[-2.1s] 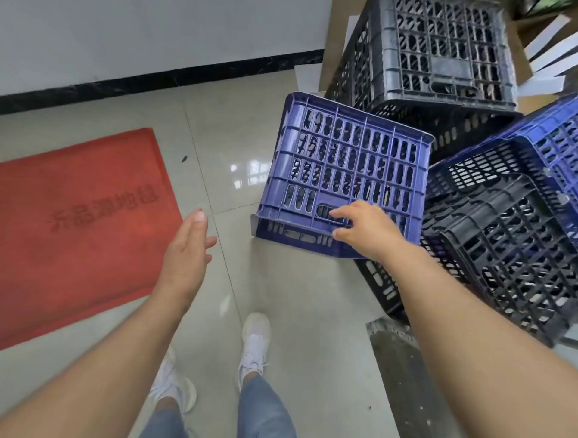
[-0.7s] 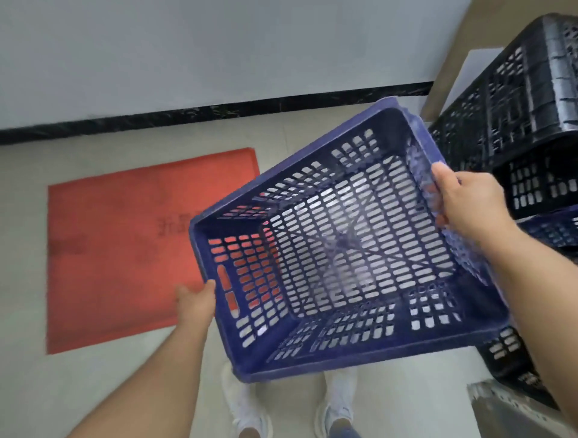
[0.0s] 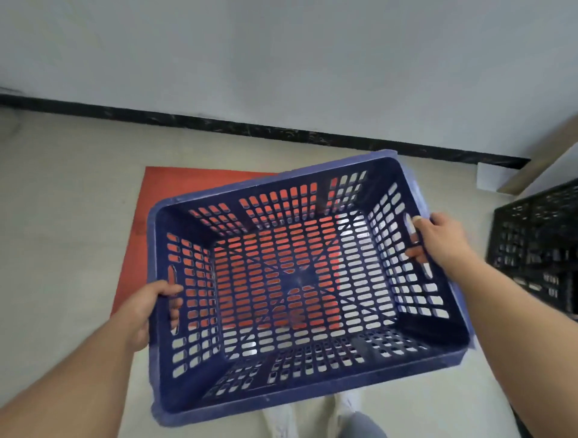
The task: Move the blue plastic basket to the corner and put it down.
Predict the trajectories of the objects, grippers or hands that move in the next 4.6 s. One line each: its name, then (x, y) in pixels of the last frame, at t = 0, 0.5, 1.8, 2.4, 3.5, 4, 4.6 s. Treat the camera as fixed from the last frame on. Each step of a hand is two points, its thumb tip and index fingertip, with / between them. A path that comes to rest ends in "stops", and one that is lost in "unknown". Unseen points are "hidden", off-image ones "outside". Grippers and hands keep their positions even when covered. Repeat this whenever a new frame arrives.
dark blue plastic basket: (303, 284) (209, 235) (9, 232) (13, 225) (1, 219) stops
left hand: (178, 293)/(182, 296) (24, 248)/(60, 263) outside outside outside outside outside
right hand: (414, 218)/(411, 228) (282, 147)/(284, 153) outside/(6, 138) outside outside outside outside

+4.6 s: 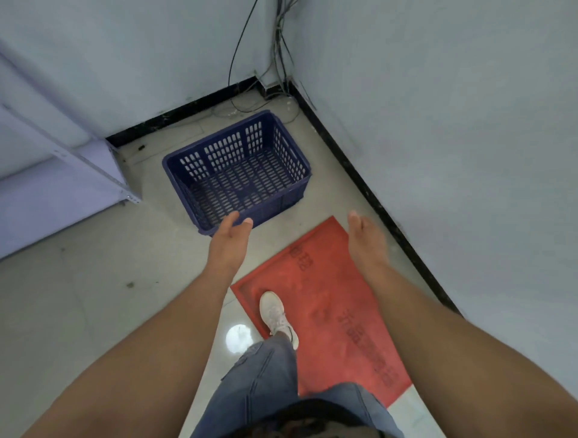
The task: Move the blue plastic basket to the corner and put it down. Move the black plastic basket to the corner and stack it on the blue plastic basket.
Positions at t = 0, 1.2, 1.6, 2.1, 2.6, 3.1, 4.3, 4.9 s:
left hand: (248, 217)/(237, 210) outside/(378, 433) outside outside unknown
right hand: (355, 212)/(347, 234) outside outside outside unknown

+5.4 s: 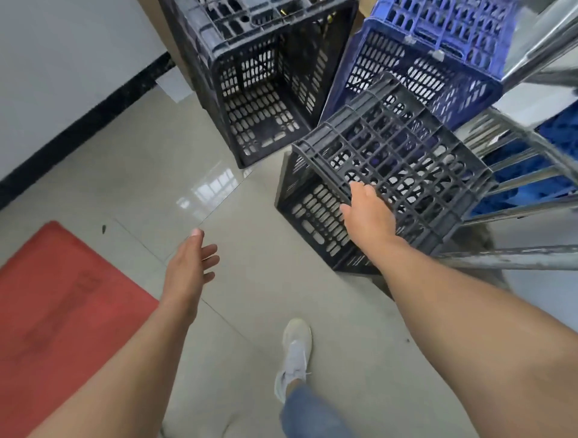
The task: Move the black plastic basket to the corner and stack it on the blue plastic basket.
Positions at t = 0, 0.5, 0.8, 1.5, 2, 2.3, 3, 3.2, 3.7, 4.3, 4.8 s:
black plastic basket with chipped rim: (384, 176) (314, 216) (237, 226) (34, 325) (3, 385) (12, 376) (16, 375) (7, 381) outside outside outside
left hand: (194, 230)/(205, 229) (68, 301)/(94, 291) outside/(14, 350) outside outside outside outside outside outside unknown
right hand: (344, 202)/(352, 187) (234, 241)/(251, 210) (108, 256)/(140, 233) outside outside outside/(9, 311) (5, 309)/(4, 320) outside outside unknown

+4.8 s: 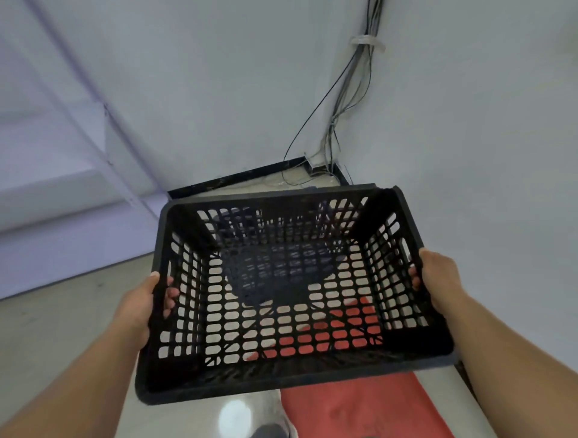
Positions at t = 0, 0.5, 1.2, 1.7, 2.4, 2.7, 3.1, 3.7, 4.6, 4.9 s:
black plastic basket with chipped rim: (291, 291) (280, 245) (276, 229) (283, 229) (285, 232) (282, 232) (279, 233) (278, 236) (278, 218) (278, 218)
left hand: (159, 272)/(178, 281) (171, 230)/(187, 234) (194, 212)/(206, 214) (201, 210)/(213, 213) (207, 214)/(219, 218) (203, 210)/(215, 214) (199, 214)/(210, 217) (198, 214)/(208, 220) (223, 216)/(217, 223) (224, 225)/(218, 234)
right hand: (422, 255)/(411, 265) (367, 182)/(360, 189) (342, 167)/(338, 173) (348, 168)/(342, 175) (350, 166)/(346, 174) (348, 167)/(344, 174) (344, 167)/(339, 175) (346, 168)/(343, 180) (324, 176)/(332, 186) (317, 194)/(324, 211)

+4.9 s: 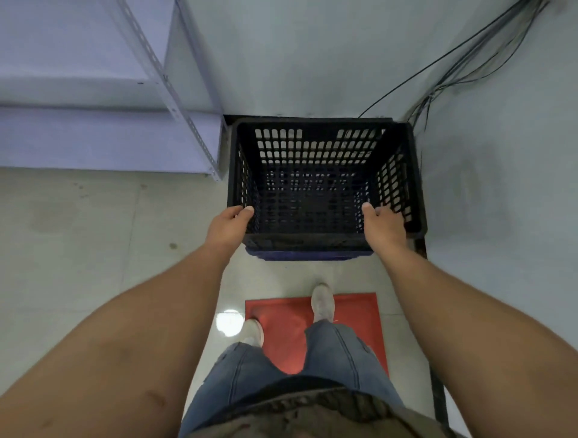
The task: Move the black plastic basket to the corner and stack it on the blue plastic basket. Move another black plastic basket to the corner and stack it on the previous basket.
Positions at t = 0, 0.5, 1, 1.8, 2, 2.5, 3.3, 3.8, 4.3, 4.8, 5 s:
left hand: (250, 205)/(243, 207) (266, 234)/(258, 219) (302, 364)/(300, 328) outside outside outside unknown
right hand: (365, 202)/(366, 221) (380, 264)/(367, 290) outside outside outside outside unknown

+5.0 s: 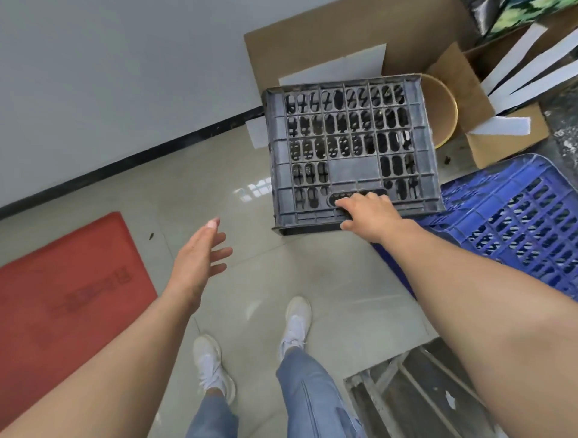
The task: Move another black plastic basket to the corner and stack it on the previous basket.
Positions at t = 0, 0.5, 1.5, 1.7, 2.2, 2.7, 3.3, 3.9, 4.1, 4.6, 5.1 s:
dusty black plastic basket: (352, 155) (320, 171) (260, 216) (252, 223) (201, 260) (102, 322) (93, 337) (47, 323) (44, 325) (49, 317) (43, 322)
left hand: (210, 222)/(218, 217) (127, 235)/(144, 230) (6, 301)/(35, 288) (15, 326)/(41, 312) outside/(5, 341) outside outside outside outside outside outside
right hand: (340, 221)/(336, 201) (256, 229)/(268, 213) (140, 268)/(157, 239) (134, 283)/(143, 252) (47, 305)/(71, 276) outside (72, 321)/(64, 327) (33, 296)/(42, 305) (38, 302)/(42, 307) (35, 299)/(36, 307) (25, 302)/(24, 307)

